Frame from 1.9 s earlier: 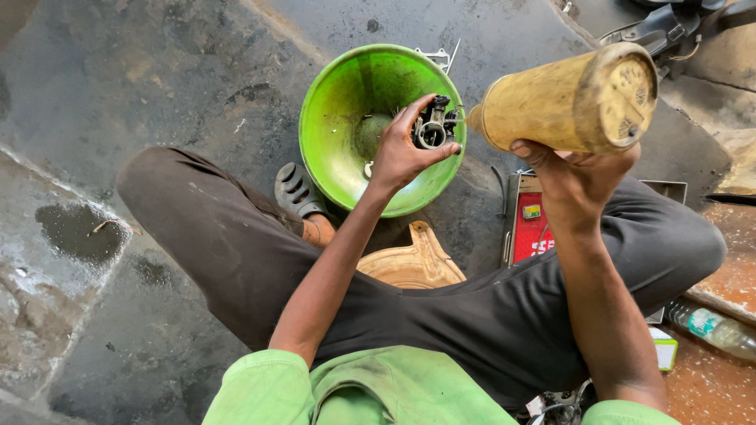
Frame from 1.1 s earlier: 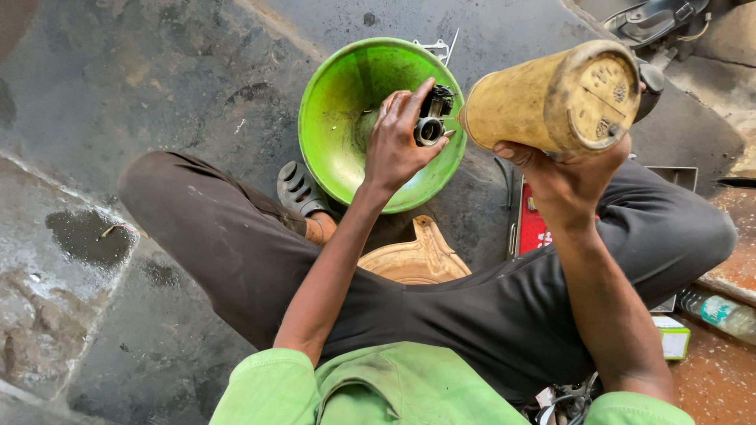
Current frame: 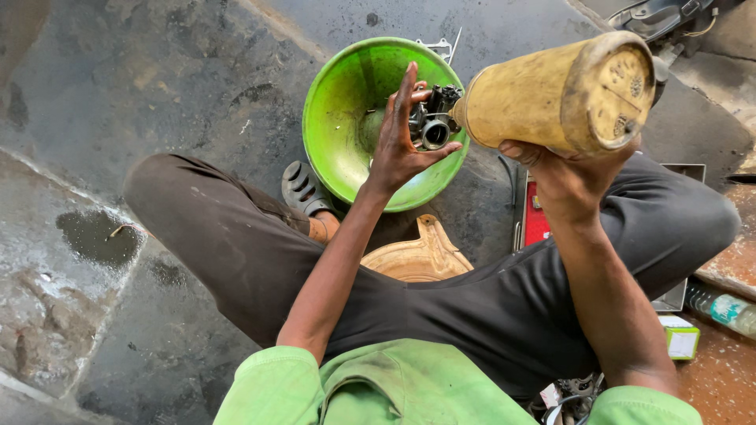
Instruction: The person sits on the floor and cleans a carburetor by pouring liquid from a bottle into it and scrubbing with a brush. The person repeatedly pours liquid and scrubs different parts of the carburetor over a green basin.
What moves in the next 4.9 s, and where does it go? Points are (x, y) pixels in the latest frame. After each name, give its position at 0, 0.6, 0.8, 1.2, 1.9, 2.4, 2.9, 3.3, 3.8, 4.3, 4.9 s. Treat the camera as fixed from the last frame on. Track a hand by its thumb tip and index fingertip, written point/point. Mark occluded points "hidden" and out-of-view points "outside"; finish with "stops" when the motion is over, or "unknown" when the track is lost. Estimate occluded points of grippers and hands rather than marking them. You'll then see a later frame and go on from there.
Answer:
metal carburetor: (436, 117) (436, 119) (432, 122) (427, 125) (427, 128) (440, 118) (434, 120) (427, 114) (417, 106) stops
yellow squeeze bottle: (553, 99) (563, 100) (555, 95) (535, 97) (522, 84) (582, 74) (552, 86) (534, 86) (535, 66) (518, 75) (517, 80)
left hand: (462, 154)/(412, 72) (463, 156)/(408, 68) (463, 158)/(407, 64) (465, 155)/(402, 59) (466, 157)/(403, 57) (461, 153)/(406, 63) (456, 148)/(409, 62) (454, 147)/(401, 64) (450, 126)/(406, 80) (444, 133)/(408, 78) (442, 135)/(404, 68)
right hand: (505, 145)/(553, 90) (514, 144)/(559, 93) (513, 148)/(567, 90) (485, 152)/(527, 98) (473, 135)/(501, 93) (525, 124)/(574, 70) (506, 130)/(545, 79) (499, 150)/(526, 84) (490, 122)/(525, 71) (469, 129)/(508, 74) (466, 131)/(515, 71)

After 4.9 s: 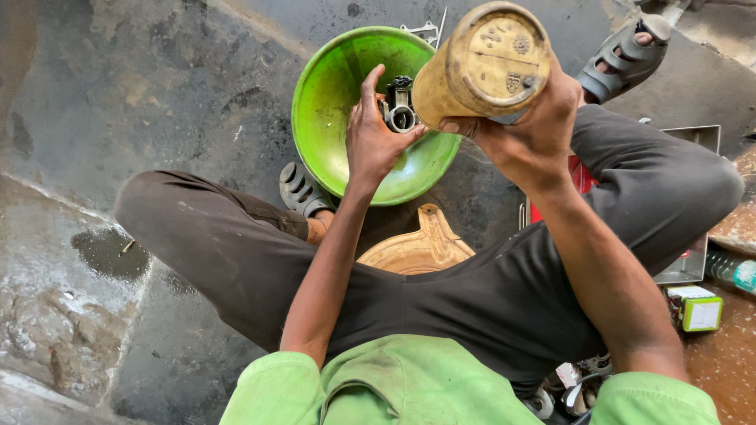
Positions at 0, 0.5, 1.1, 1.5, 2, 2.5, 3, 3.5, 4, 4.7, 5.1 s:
metal carburetor: (399, 106) (393, 107) (399, 104) (389, 106) (389, 117) (394, 116) (386, 106) (380, 93) (378, 87) (403, 116) (398, 105)
yellow squeeze bottle: (481, 71) (537, 44) (520, 63) (541, 36) (571, 55) (571, 65) (551, 86) (543, 90) (514, 111) (531, 93) (520, 97)
left hand: (427, 130)/(379, 65) (403, 95)/(370, 62) (347, 83)/(387, 73) (382, 99)/(371, 66) (387, 122)/(367, 89) (384, 120)/(372, 76) (362, 102)/(397, 88) (348, 98)/(387, 80) (352, 93)/(386, 72) (402, 119)/(387, 87) (364, 102)/(391, 85)
right hand: (434, 127)/(479, 60) (508, 60)/(537, 26) (476, 123)/(508, 61) (531, 76)/(551, 29) (626, 90)/(592, 53) (570, 98)/(629, 50) (553, 136)/(606, 42) (536, 150)/(583, 44) (509, 164)/(549, 56) (539, 140)/(582, 43) (539, 150)/(567, 39)

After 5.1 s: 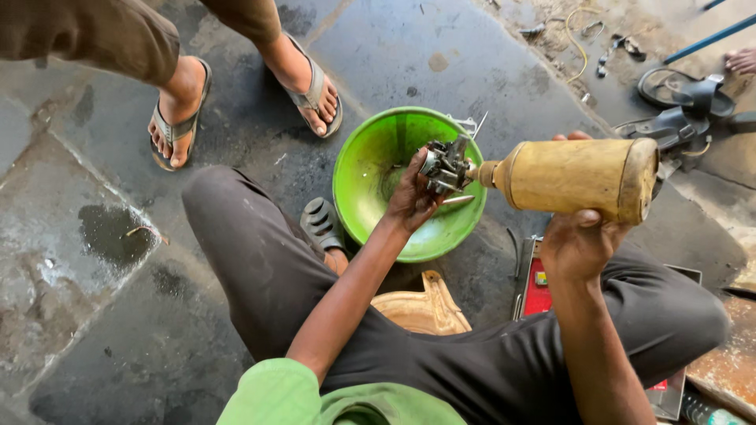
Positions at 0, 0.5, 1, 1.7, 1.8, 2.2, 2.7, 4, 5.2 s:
metal carburetor: (446, 165) (445, 170) (443, 162) (429, 168) (429, 167) (428, 165) (430, 165) (433, 163) (445, 139)
yellow squeeze bottle: (571, 178) (565, 177) (555, 180) (552, 173) (547, 172) (540, 167) (539, 166) (547, 161) (653, 169)
left hand: (420, 154)/(445, 148) (405, 149)/(436, 149) (413, 147)/(425, 136) (397, 162)/(424, 153) (395, 163)/(422, 153) (395, 162)/(422, 153) (397, 161)/(424, 154) (401, 154)/(421, 147) (432, 163)/(394, 109)
right hand: (584, 218)/(610, 149) (561, 211)/(605, 151) (536, 208)/(595, 153) (520, 202)/(587, 154) (518, 199)/(582, 156) (517, 192)/(576, 151) (513, 191)/(577, 148) (536, 178)/(588, 148) (709, 191)/(660, 162)

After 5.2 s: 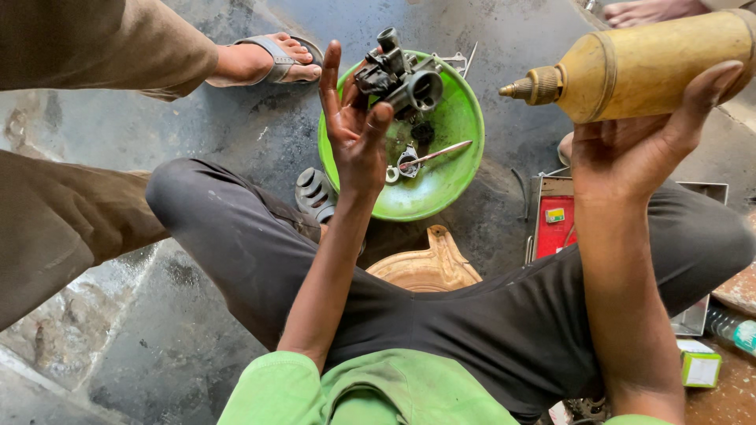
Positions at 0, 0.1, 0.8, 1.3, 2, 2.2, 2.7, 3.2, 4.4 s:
metal carburetor: (397, 78) (396, 87) (402, 113) (402, 113) (398, 112) (386, 125) (381, 125) (383, 124) (384, 110)
yellow squeeze bottle: (650, 68) (647, 70) (565, 94) (558, 93) (568, 78) (578, 78) (556, 101) (536, 116) (586, 85)
left hand: (383, 111)/(334, 53) (356, 94)/(355, 66) (356, 113)/(391, 99) (356, 110)/(390, 98) (356, 111)/(390, 98) (353, 104)/(398, 98) (352, 129)/(394, 103) (360, 117)/(401, 96) (362, 108)/(408, 84)
right hand: (721, 85)/(659, 57) (715, 85)/(621, 64) (531, 131)/(585, 53) (533, 133)/(581, 48) (591, 115)/(604, 39) (610, 106)/(598, 41) (560, 150)/(604, 58) (531, 171)/(569, 72) (630, 101)/(609, 54)

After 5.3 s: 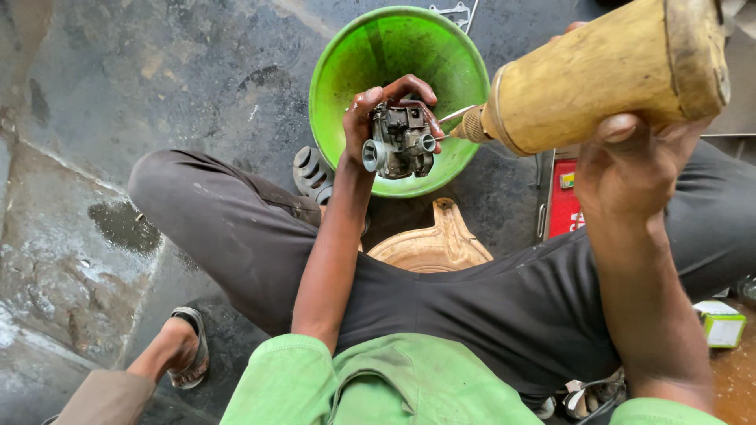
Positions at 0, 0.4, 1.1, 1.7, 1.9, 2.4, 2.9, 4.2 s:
metal carburetor: (400, 139) (411, 121) (432, 100) (440, 109) (439, 106) (449, 117) (436, 109) (420, 81)
yellow squeeze bottle: (597, 77) (578, 62) (582, 48) (571, 55) (578, 52) (609, 51) (618, 53) (526, 84)
left hand: (372, 87)/(427, 101) (379, 89)/(416, 88) (453, 108)/(426, 71) (475, 139)/(423, 62) (476, 136)/(412, 55) (417, 93)/(432, 90) (388, 84)/(438, 69) (420, 80)/(397, 68)
right hand: (612, 132)/(660, 32) (603, 77)/(626, 39) (571, 73)/(614, 38) (535, 94)/(620, 18) (555, 79)/(621, 20) (634, 66)/(654, 16) (662, 62)/(649, 39) (480, 142)/(571, 38)

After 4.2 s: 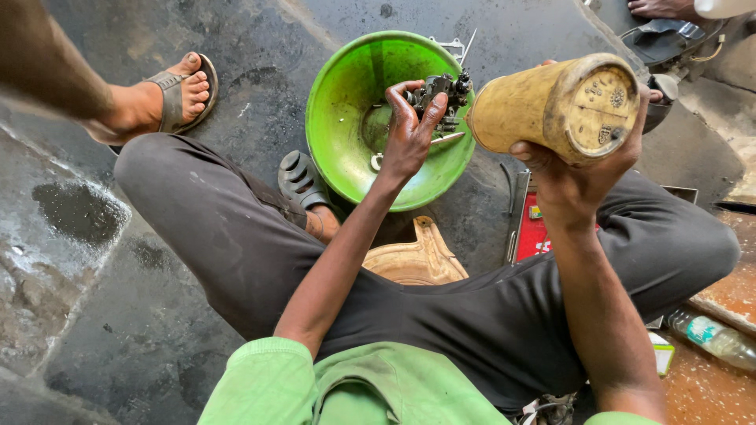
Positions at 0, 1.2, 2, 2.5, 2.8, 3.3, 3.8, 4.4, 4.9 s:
metal carburetor: (439, 102) (421, 106) (425, 107) (427, 107) (429, 109) (436, 105) (445, 111) (416, 146) (359, 157)
yellow squeeze bottle: (555, 110) (558, 116) (591, 107) (594, 102) (598, 99) (652, 85) (525, 182) (470, 225) (451, 237)
left hand: (442, 100)/(418, 87) (384, 94)/(422, 90) (389, 92)/(435, 89) (391, 92)/(439, 89) (394, 92)/(442, 92) (426, 94)/(423, 83) (470, 124)/(426, 89) (424, 153)/(401, 122) (373, 157)/(350, 138)
right hand: (512, 153)/(594, 78) (517, 162)/(608, 79) (555, 145)/(638, 81) (558, 140)/(633, 81) (559, 133)/(647, 75) (683, 96)/(645, 73) (520, 171)/(529, 174) (463, 210)/(471, 210) unknown

